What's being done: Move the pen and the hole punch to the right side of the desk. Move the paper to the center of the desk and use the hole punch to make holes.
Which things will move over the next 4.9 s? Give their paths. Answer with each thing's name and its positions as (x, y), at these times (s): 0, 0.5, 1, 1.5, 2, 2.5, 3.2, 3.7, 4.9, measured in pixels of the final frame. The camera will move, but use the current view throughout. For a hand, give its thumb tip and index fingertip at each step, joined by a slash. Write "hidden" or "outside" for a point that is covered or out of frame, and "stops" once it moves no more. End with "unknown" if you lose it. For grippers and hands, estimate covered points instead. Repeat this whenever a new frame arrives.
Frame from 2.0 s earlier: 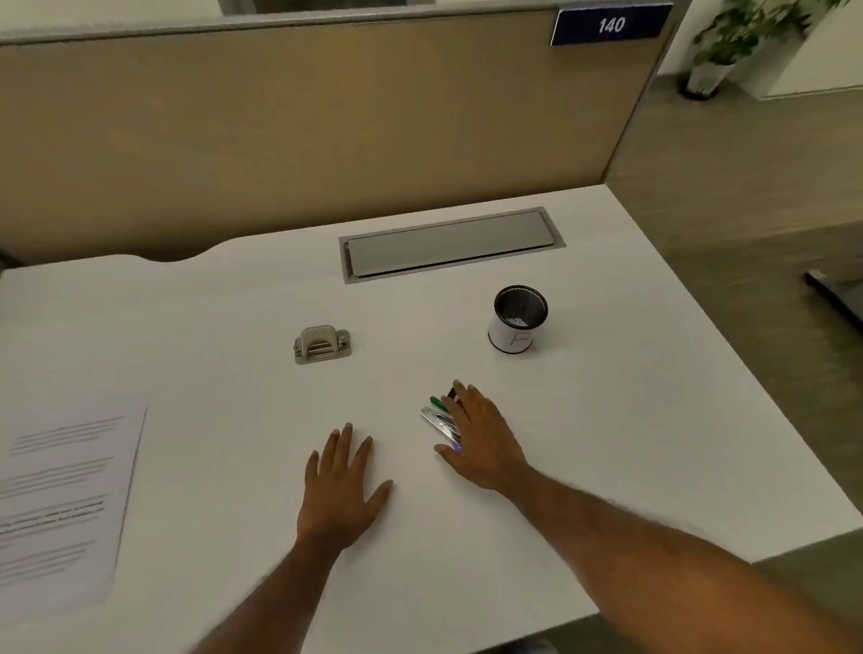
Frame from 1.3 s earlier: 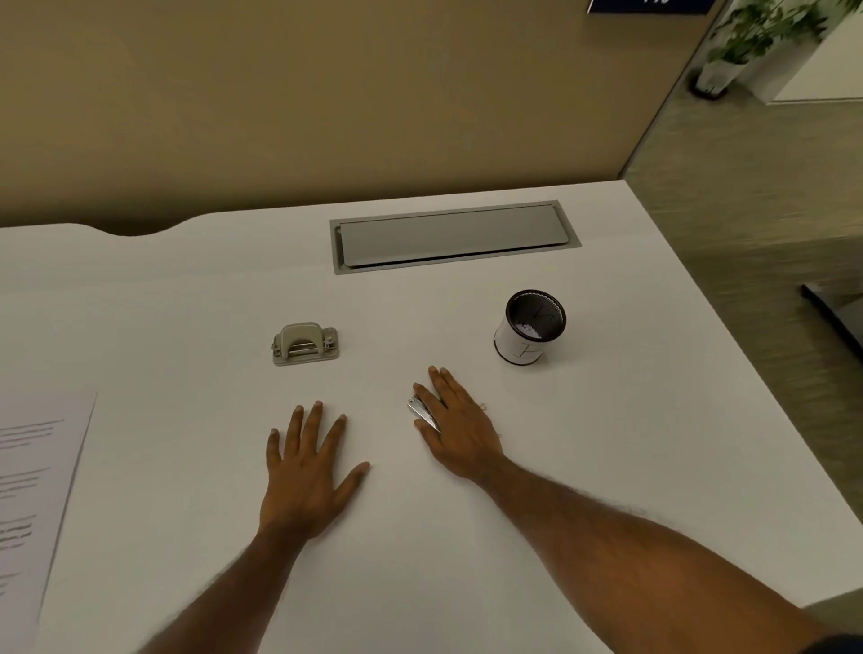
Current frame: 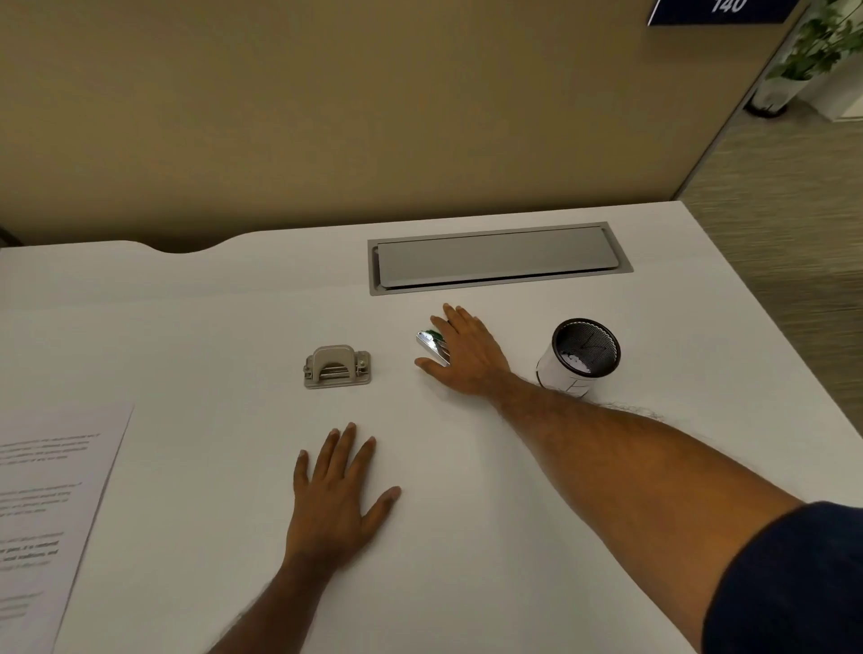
bunch of pens and binder clips: (436, 345) (454, 348) stops
stack of printed paper: (49, 523) (49, 523) (49, 523) (49, 523) (49, 523) (49, 523) (83, 521) (89, 517) (92, 518)
left hand: (391, 485)/(369, 440) (364, 503)/(342, 443) (314, 577)/(291, 504) (224, 626)/(222, 532) (124, 637)/(132, 550) (21, 608)/outside outside outside outside
right hand: (419, 358)/(437, 317) (424, 423)/(443, 370) (416, 540)/(446, 474) (363, 597)/(394, 516) (263, 596)/(285, 516) (137, 570)/(160, 500) (39, 555)/(63, 487) (45, 554)/(70, 489) (90, 508)/(108, 474)

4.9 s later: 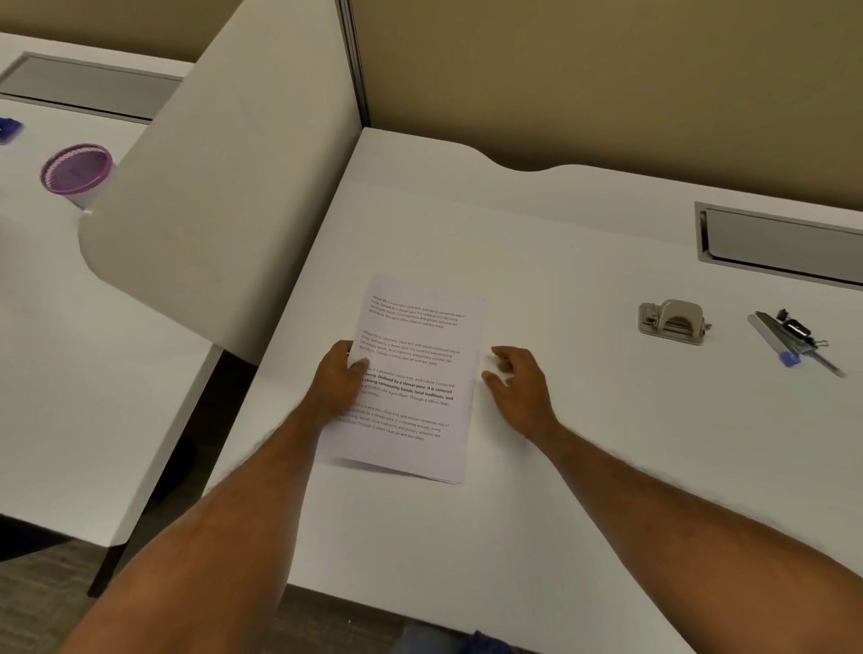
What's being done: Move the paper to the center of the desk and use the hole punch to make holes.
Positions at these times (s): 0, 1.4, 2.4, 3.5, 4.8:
stack of printed paper: (409, 375) (465, 372) (613, 393) (655, 409) (661, 396)
left hand: (362, 359)/(360, 350) (409, 352)/(408, 345) (568, 421)/(558, 395) (598, 374)/(593, 371) (601, 356)/(603, 349)
right hand: (488, 374)/(495, 352) (515, 377)/(511, 355) (665, 431)/(671, 405) (760, 422)/(748, 414) (761, 413)/(753, 410)

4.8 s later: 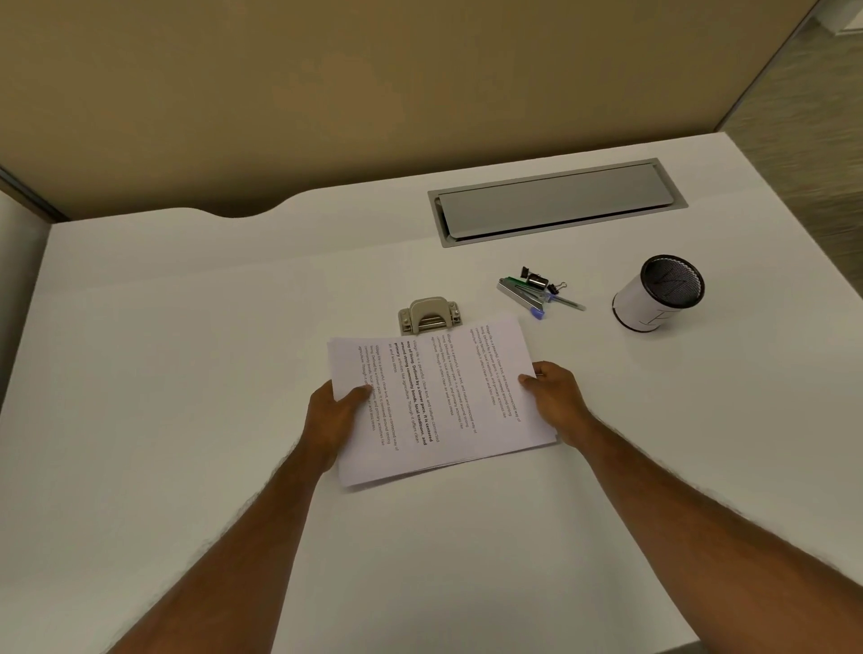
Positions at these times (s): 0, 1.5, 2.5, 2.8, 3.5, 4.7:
stack of printed paper: (440, 396) (419, 386) (426, 390) stops
left hand: (364, 386)/(365, 377) (351, 364)/(354, 357) (351, 370)/(352, 362) (351, 373)/(352, 364) stops
right hand: (524, 375)/(519, 374) (439, 320)/(444, 288) (431, 316)/(421, 298) (419, 303)/(417, 296) (382, 287)/(388, 275) (388, 290)/(385, 258)

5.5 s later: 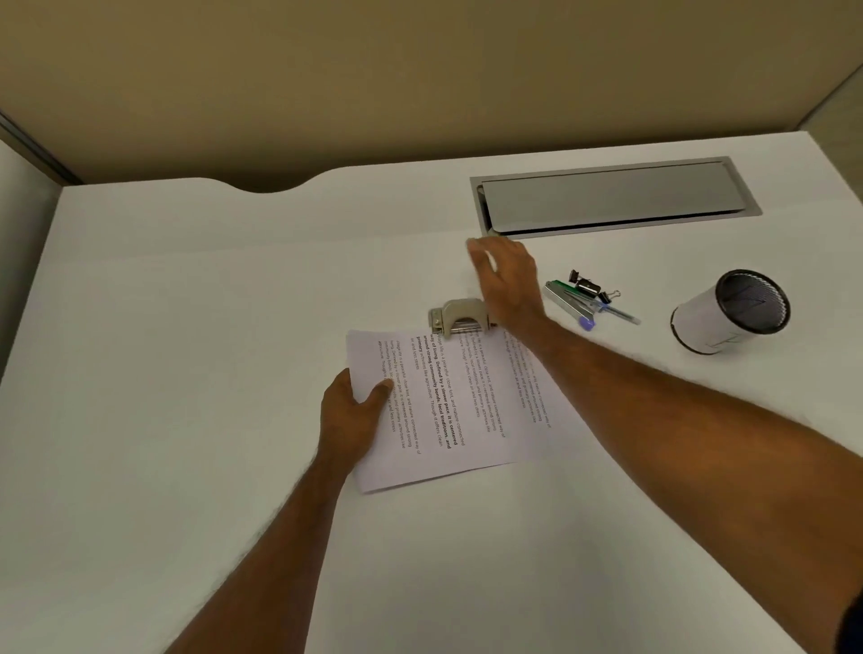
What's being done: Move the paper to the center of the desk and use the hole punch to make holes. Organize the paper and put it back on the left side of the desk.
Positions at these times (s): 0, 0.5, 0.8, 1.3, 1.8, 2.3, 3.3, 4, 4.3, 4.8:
stack of printed paper: (461, 401) (466, 415) (468, 442) (466, 464) (480, 467) (522, 478) (524, 423) (540, 435) (538, 436) (522, 395)
left hand: (382, 379)/(373, 370) (385, 394)/(381, 382) (384, 423)/(383, 409) (385, 452)/(378, 438) (407, 484)/(389, 466) (395, 436)/(409, 432) (451, 449)/(443, 416) (458, 439)/(439, 398) (467, 446)/(439, 403) (449, 409)/(438, 384)
right hand: (475, 242)/(469, 248) (544, 385)/(559, 364) (552, 397)/(567, 377) (547, 510)/(540, 554) (511, 496)/(512, 471) (567, 493)/(561, 459) (571, 423)/(580, 395) (582, 413)/(609, 388) (581, 427)/(614, 390) (576, 404)/(584, 369)

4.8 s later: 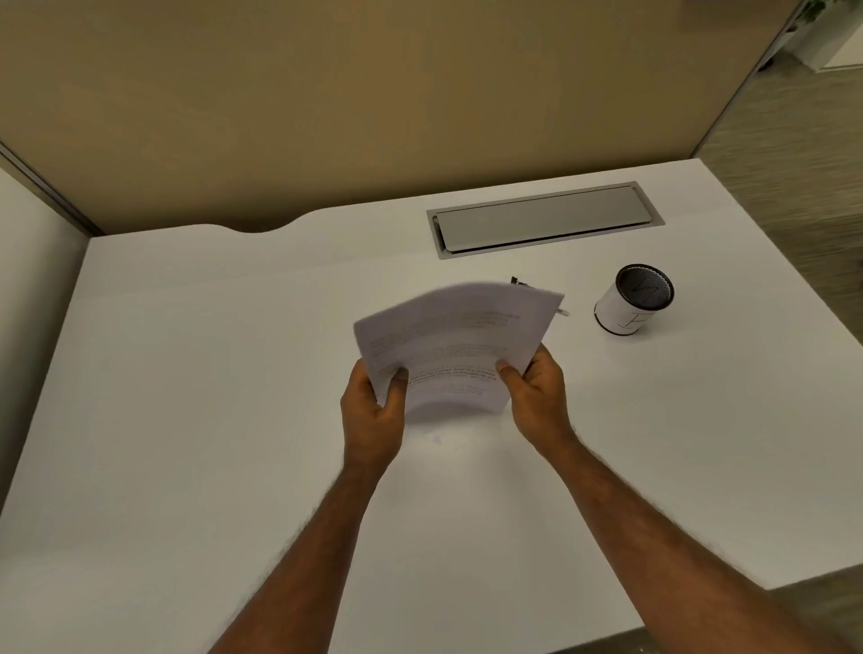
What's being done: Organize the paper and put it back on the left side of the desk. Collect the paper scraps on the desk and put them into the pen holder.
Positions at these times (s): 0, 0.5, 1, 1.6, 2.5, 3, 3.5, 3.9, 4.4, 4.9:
stack of printed paper: (453, 355) (435, 353) (423, 363) (386, 386) (232, 461) (178, 483) stops
left hand: (400, 370)/(392, 353) (385, 345)/(381, 333) (372, 374)/(370, 359) (319, 413)/(332, 414) (159, 472)/(155, 468) (112, 496)/(108, 495) (112, 503)/(93, 494) (211, 494)/(184, 460) (349, 491)/(330, 431) (413, 484)/(392, 427)
right hand: (497, 361)/(501, 335) (492, 329)/(495, 309) (489, 344)/(482, 331) (445, 379)/(440, 366) (287, 450)/(288, 438) (234, 466)/(242, 463) (227, 474)/(257, 447) (299, 478)/(299, 440) (423, 483)/(456, 429) (451, 484)/(490, 431)

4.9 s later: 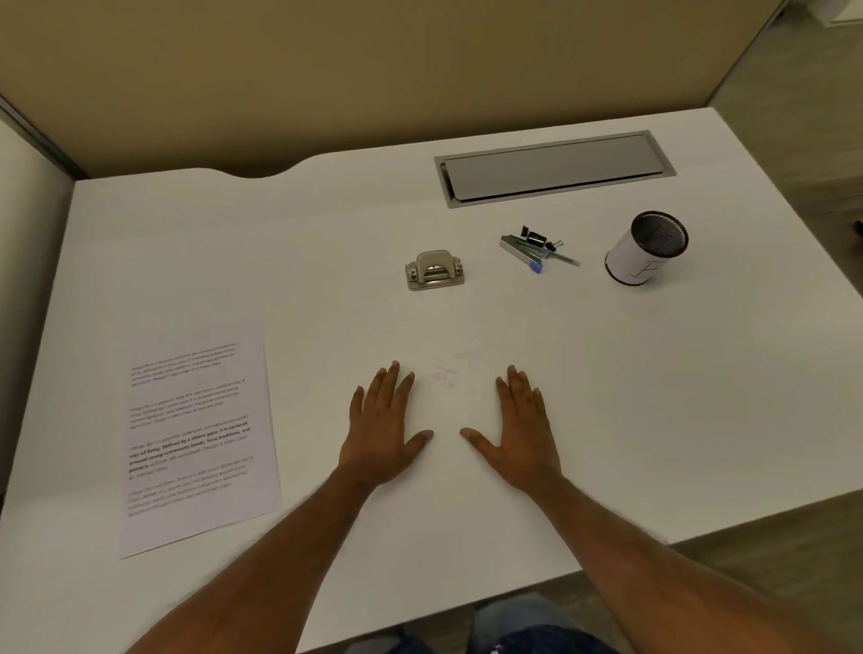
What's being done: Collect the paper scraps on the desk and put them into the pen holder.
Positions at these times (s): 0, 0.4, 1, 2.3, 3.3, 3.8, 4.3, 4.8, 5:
left hand: (429, 427)/(405, 373) (445, 406)/(422, 360) (452, 402)/(413, 341) (446, 395)/(431, 351) (449, 410)/(426, 360) (452, 420)/(406, 354) (479, 420)/(446, 350) (457, 427)/(426, 355) (457, 426)/(429, 354)
right hand: (467, 426)/(503, 377) (468, 381)/(494, 342) (470, 374)/(478, 336) (504, 396)/(495, 384) (493, 370)/(478, 357) (443, 401)/(474, 352) (478, 394)/(505, 350) (442, 404)/(463, 352) (441, 403)/(459, 350)

